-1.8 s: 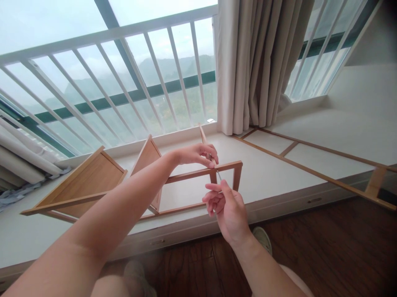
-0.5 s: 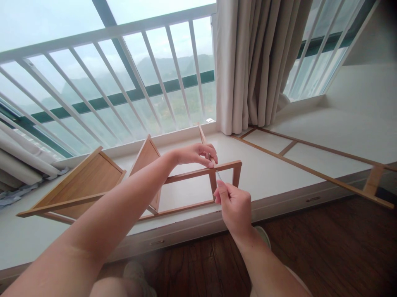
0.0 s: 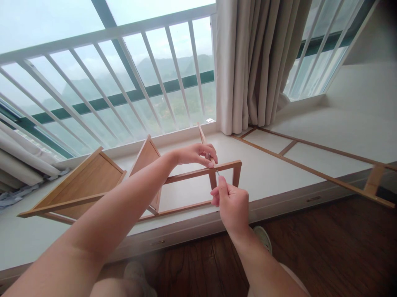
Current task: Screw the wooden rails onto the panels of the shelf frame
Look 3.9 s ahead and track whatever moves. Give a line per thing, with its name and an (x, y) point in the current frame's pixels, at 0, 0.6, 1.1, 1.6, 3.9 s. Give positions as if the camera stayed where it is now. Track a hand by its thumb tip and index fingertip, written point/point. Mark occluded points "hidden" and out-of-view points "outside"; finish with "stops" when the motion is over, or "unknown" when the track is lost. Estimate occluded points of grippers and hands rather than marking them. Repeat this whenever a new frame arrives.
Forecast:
small metal hex key: (219, 176) (200, 190) (199, 193) (195, 199) (168, 267)
left hand: (214, 168)/(217, 165) (214, 165)/(218, 162) (213, 153)/(216, 152) (196, 123)/(202, 130) outside
right hand: (218, 179)/(212, 196) (205, 190)/(192, 208) (204, 193)/(194, 213) (200, 199)/(192, 219) (170, 269)/(180, 278)

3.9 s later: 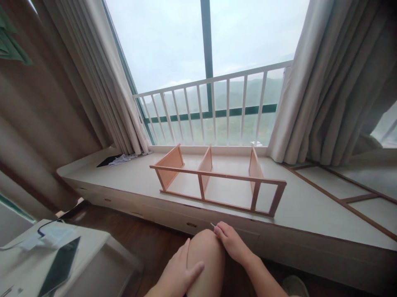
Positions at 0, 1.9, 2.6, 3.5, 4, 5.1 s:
small metal hex key: (213, 225) outside (276, 206) (264, 188) (265, 185) (265, 183)
right hand: (215, 226)/(219, 236) outside (281, 216)/(279, 220) (265, 193)/(265, 193) (270, 192)/(267, 189) (268, 190)/(266, 191)

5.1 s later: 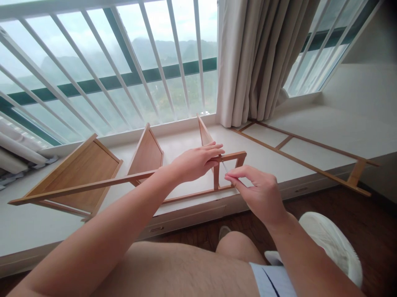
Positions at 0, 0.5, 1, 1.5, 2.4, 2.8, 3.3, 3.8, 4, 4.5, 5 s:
right hand: (231, 177)/(229, 179) (229, 178)/(228, 180) (228, 175)/(232, 180) (224, 172)/(220, 182) (226, 173)/(218, 179) (226, 174)/(219, 180) (222, 179)/(220, 187) (227, 177)/(227, 184) stops

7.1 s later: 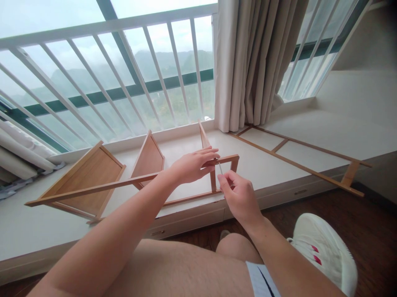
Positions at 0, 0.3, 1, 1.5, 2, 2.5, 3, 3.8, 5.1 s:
right hand: (221, 176)/(223, 189) (220, 176)/(225, 189) (219, 177)/(228, 189) (219, 173)/(225, 184) (222, 169)/(212, 179) (222, 175)/(217, 191) (216, 176)/(224, 195) (216, 174)/(225, 191) (221, 176)/(221, 193)

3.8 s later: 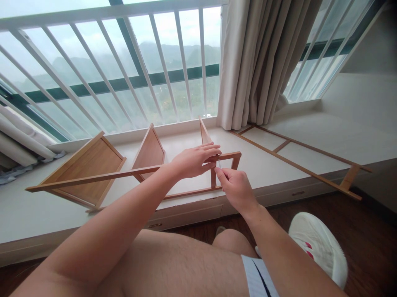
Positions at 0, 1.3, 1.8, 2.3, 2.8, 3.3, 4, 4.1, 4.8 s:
right hand: (217, 169)/(225, 187) (222, 171)/(222, 188) (217, 172)/(218, 193) (215, 172)/(218, 192) (215, 171)/(220, 191) (221, 169)/(225, 183) (220, 170)/(223, 184) (220, 170)/(218, 183) (227, 163)/(213, 175)

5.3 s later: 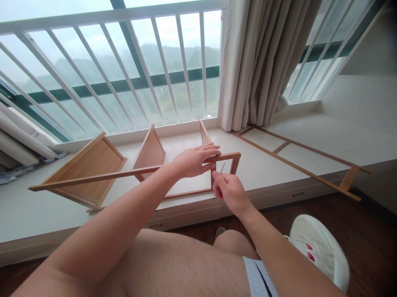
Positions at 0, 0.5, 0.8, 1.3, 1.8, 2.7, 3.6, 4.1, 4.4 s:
right hand: (215, 172)/(217, 194) (218, 171)/(219, 187) (223, 169)/(223, 186) (219, 175)/(222, 187) (222, 174)/(225, 174) stops

